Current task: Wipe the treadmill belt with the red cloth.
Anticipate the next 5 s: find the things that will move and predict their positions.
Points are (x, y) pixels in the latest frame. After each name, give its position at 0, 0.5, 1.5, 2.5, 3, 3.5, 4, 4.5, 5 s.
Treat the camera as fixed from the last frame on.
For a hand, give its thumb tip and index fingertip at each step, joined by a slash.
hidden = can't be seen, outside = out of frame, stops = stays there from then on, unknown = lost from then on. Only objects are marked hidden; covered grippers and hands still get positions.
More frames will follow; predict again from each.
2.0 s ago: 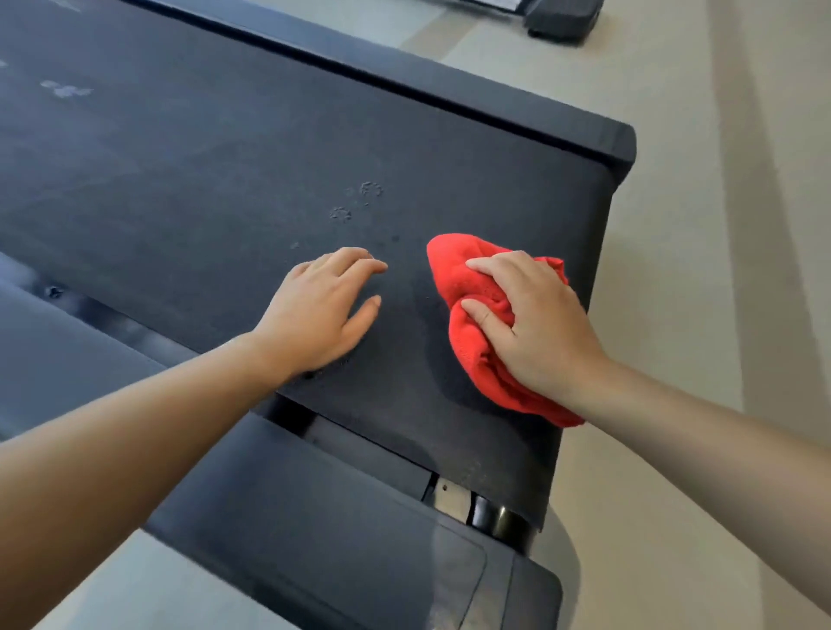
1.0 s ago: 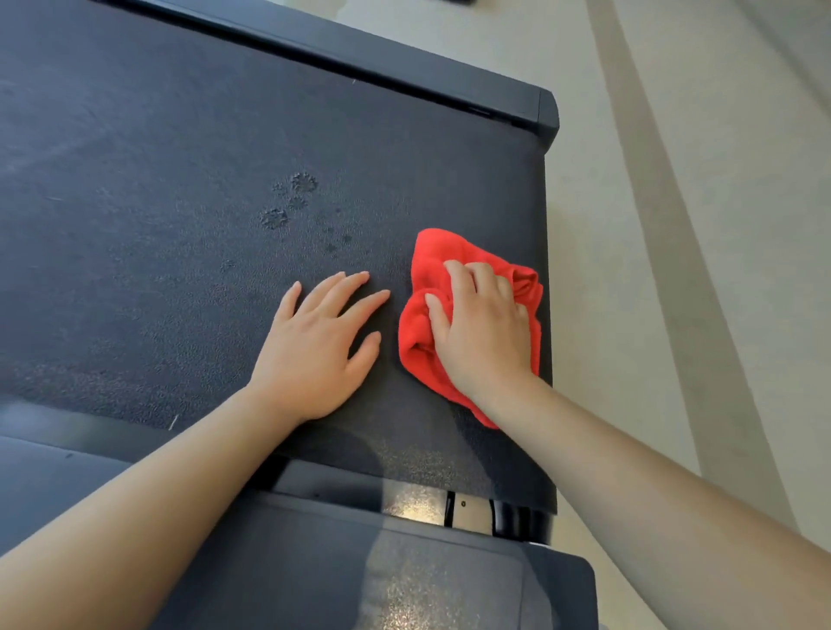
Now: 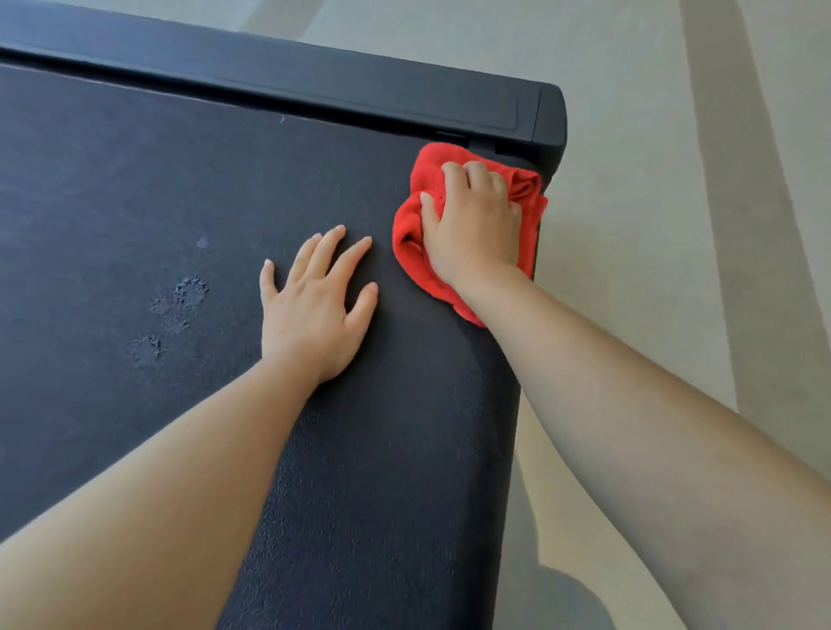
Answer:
red cloth: (467, 229) (462, 207) (395, 251) (424, 189) (350, 331) (161, 577) (149, 514) (157, 457) (312, 235)
left hand: (369, 285)/(366, 239) (361, 277)/(360, 235) (291, 258)/(306, 214) (288, 255)/(309, 211) (273, 260)/(295, 223) outside/(85, 416) (3, 492)/(81, 409) (66, 416)/(121, 347) (238, 203)/(252, 167)
right hand: (429, 193)/(449, 172) (423, 183)/(441, 159) (346, 217)/(378, 190) (382, 156)/(413, 134) (296, 298)/(334, 264) (100, 532)/(168, 468) (80, 479)/(142, 429) (93, 419)/(152, 374) (261, 198)/(301, 171)

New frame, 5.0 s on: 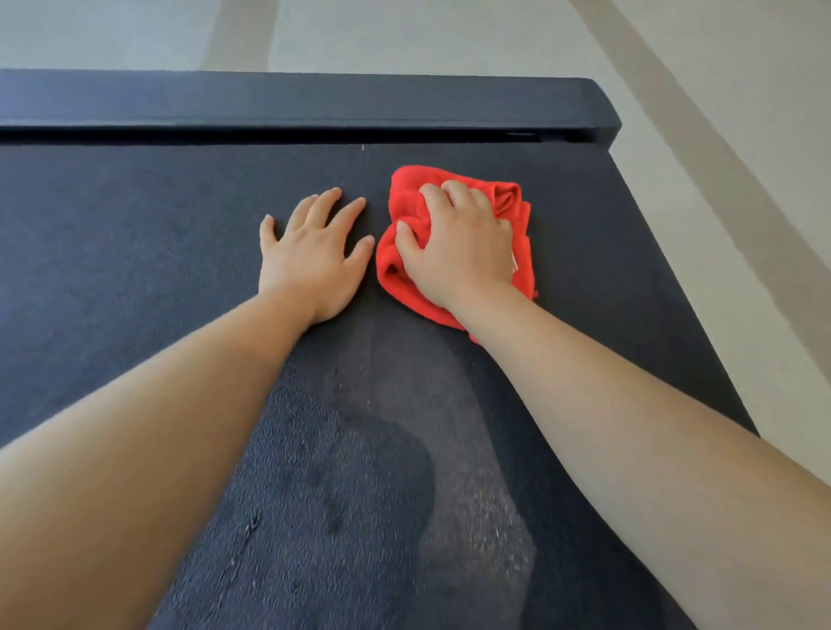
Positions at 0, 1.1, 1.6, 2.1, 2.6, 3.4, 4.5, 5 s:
red cloth: (457, 248) (411, 373) (380, 395) (370, 198) (377, 325) (285, 513) (228, 430) (281, 240)
left hand: (367, 235)/(360, 198) (295, 340)/(300, 287) (254, 375)/(260, 311) (274, 261)/(281, 216) (257, 263)/(266, 222) (38, 559)/(83, 478) (65, 431)/(87, 359) (143, 294)/(154, 241)
right hand: (405, 222)/(426, 189) (346, 364)/(361, 313) (305, 375)/(327, 320) (313, 176)/(333, 146) (316, 310)/(338, 261) (202, 490)/(245, 423) (143, 410)/(181, 353) (218, 218)/(244, 188)

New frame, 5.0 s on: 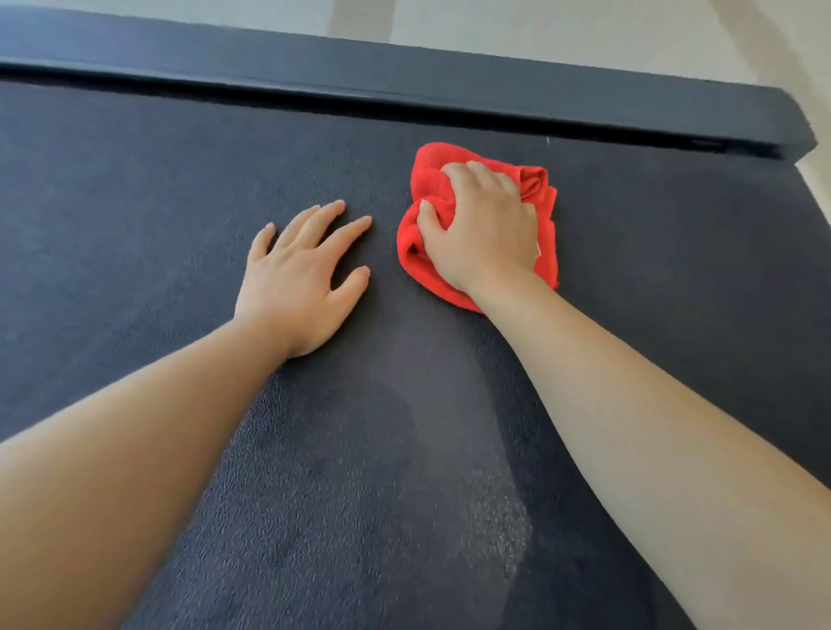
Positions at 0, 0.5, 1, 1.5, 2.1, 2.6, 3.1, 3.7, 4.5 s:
red cloth: (478, 229) (476, 186) (409, 524) outside (320, 613) (339, 398) (391, 202) (370, 306) (270, 323)
left hand: (361, 267)/(364, 215) (362, 261)/(368, 212) (300, 383)/(323, 326) (165, 513)/(211, 445) (150, 482)/(177, 406) (226, 337)/(241, 278) (265, 252)/(273, 205) (261, 249)/(274, 205) (27, 434)/(84, 370)
right hand: (428, 201)/(447, 172) (428, 170)/(444, 141) (346, 498)/(378, 428) outside (230, 584)/(274, 505) (266, 367)/(303, 318) (336, 175)/(363, 148) (309, 281)/(344, 235) (199, 296)/(246, 254)

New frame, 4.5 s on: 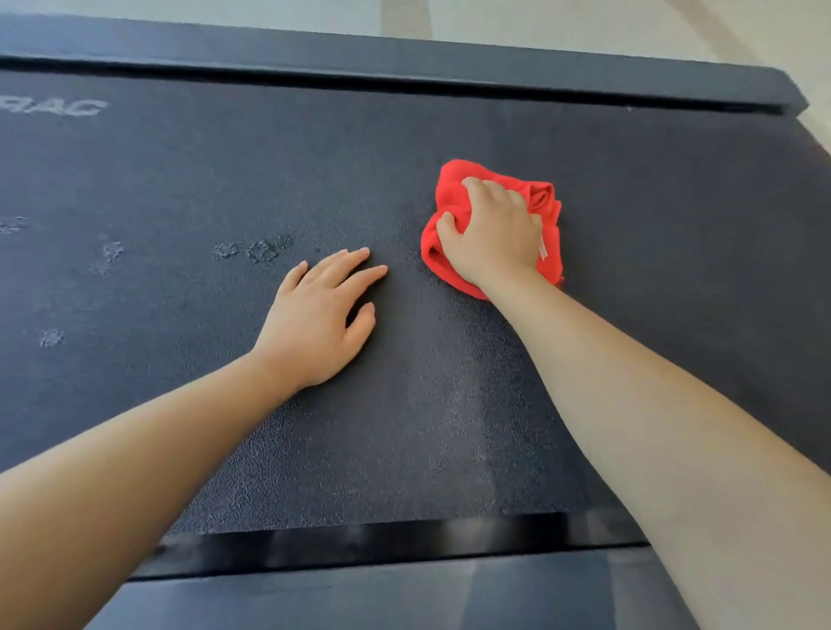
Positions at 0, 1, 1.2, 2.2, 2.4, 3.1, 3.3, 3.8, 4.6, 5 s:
red cloth: (493, 231) (497, 170) (489, 136) (455, 273) (460, 331) (437, 304) (434, 239) (425, 129) (379, 357) (344, 245)
left hand: (370, 302)/(381, 266) (412, 192)/(412, 155) (414, 189)/(414, 154) (345, 314)/(354, 274) (340, 321)/(347, 276) (329, 274)/(325, 231) (347, 221)/(345, 184) (354, 173)/(353, 140) (247, 307)/(258, 267) (204, 360)/(225, 316)
right hand: (449, 212)/(468, 186) (456, 151)/(469, 130) (450, 117)/(462, 104) (405, 263)/(415, 226) (409, 328)/(415, 285) (380, 294)/(393, 252) (383, 224)/(400, 195) (383, 110)/(400, 97) (321, 347)/(336, 302) (287, 236)/(300, 203)

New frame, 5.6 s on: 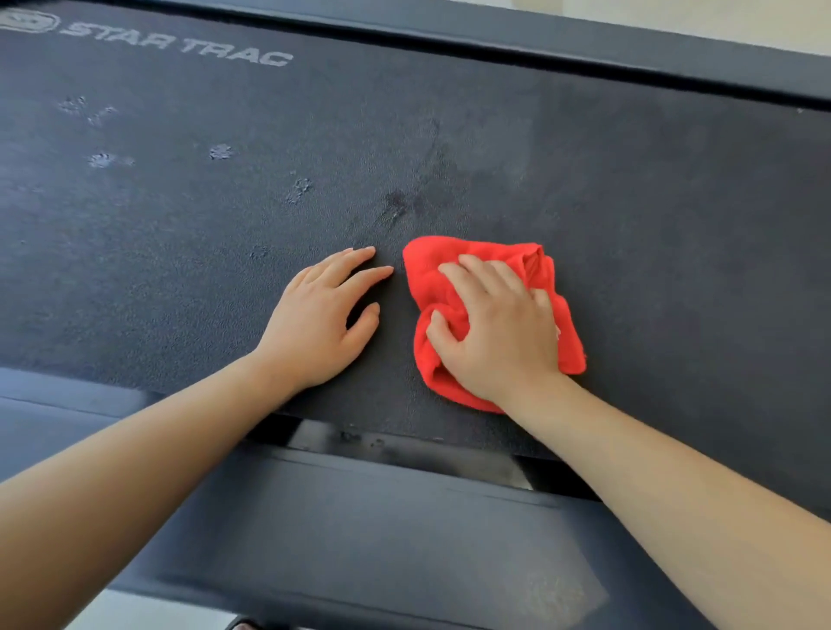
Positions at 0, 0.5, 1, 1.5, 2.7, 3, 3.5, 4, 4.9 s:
red cloth: (492, 322) (493, 288) (504, 200) (511, 147) (444, 224) (447, 155) (464, 88) (410, 178) (301, 335)
left hand: (376, 305)/(386, 271) (389, 271)/(395, 234) (415, 169)/(414, 138) (417, 165)/(417, 140) (367, 149)/(386, 123) (365, 110)/(378, 85) (363, 105)/(380, 90) (362, 117)/(372, 90) (220, 248)/(250, 212)
right hand: (437, 311)/(443, 271) (443, 267)/(458, 232) (462, 176)/(482, 153) (473, 121)/(494, 107) (404, 195)/(423, 173) (407, 125)/(430, 110) (429, 57)/(453, 47) (368, 154)/(392, 131) (246, 319)/(279, 277)

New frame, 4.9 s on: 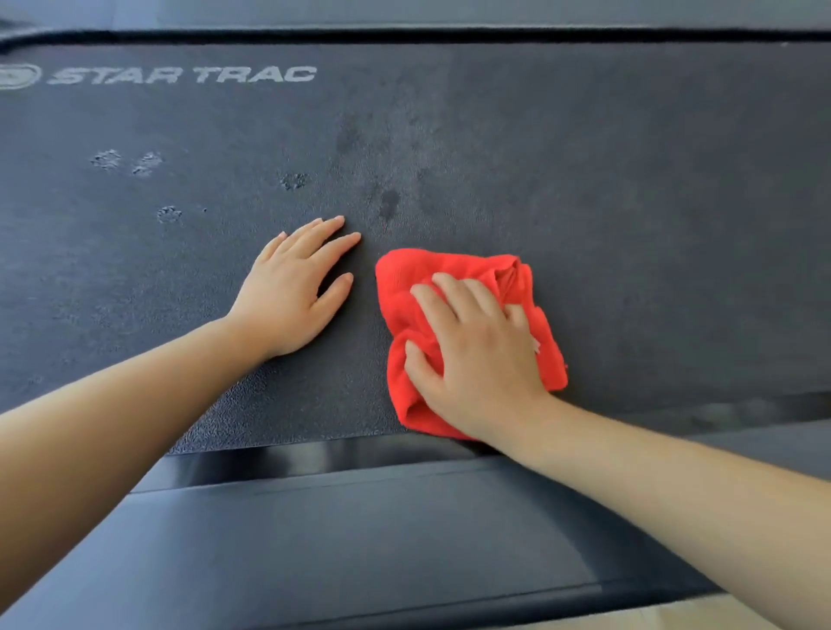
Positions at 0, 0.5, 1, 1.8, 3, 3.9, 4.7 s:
red cloth: (467, 342) (433, 265) (418, 221) (414, 112) (397, 112) (349, 74) (306, 231)
left hand: (348, 276)/(354, 234) (343, 256)/(350, 211) (331, 164)/(324, 127) (331, 108)/(334, 84) (330, 108)/(333, 84) (267, 114)/(270, 87) (212, 209)/(223, 177)
right hand: (411, 339)/(421, 291) (376, 256)/(389, 216) (373, 208)/(389, 177) (372, 95)/(390, 73) (355, 102)/(370, 81) (304, 57)/(323, 36) (253, 231)/(272, 197)

